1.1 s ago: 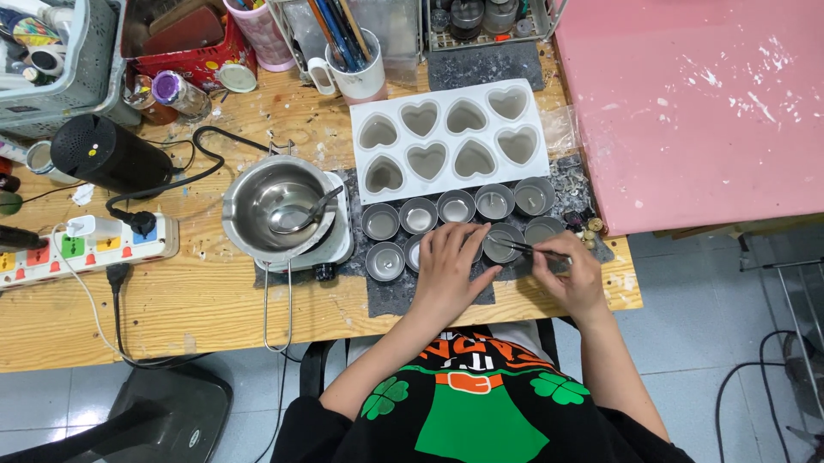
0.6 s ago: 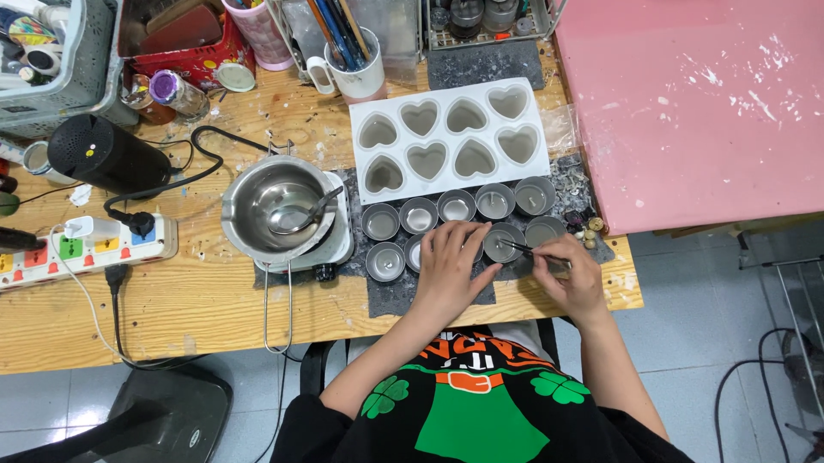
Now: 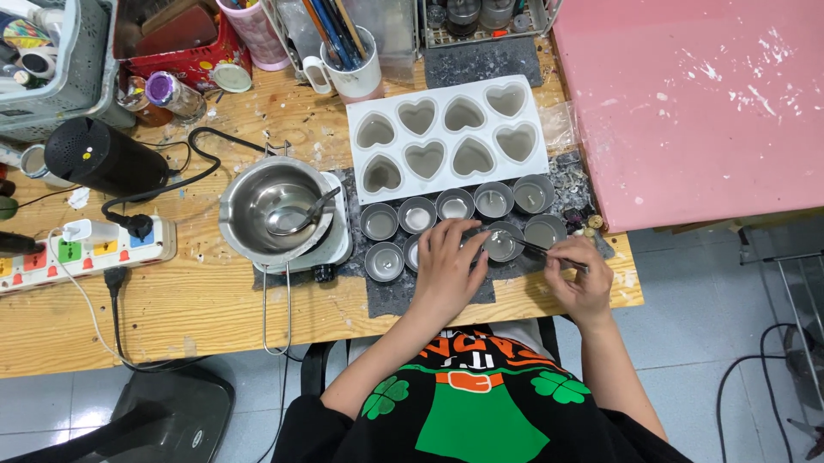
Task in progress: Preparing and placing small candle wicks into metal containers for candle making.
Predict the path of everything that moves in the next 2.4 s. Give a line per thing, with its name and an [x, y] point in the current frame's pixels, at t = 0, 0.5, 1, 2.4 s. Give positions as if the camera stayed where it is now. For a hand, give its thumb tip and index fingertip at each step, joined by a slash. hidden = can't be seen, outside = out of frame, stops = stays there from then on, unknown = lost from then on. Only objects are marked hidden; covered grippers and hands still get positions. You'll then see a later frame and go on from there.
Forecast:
black metal tweezers: [543, 251] [537, 261] [545, 252] [612, 182]
left hand: [485, 258]/[484, 234] [485, 261]/[484, 238] [483, 263]/[483, 239] [501, 294]/[509, 287]
right hand: [545, 256]/[554, 252] [533, 265]/[538, 253] [542, 258]/[546, 248] [617, 187]/[626, 185]

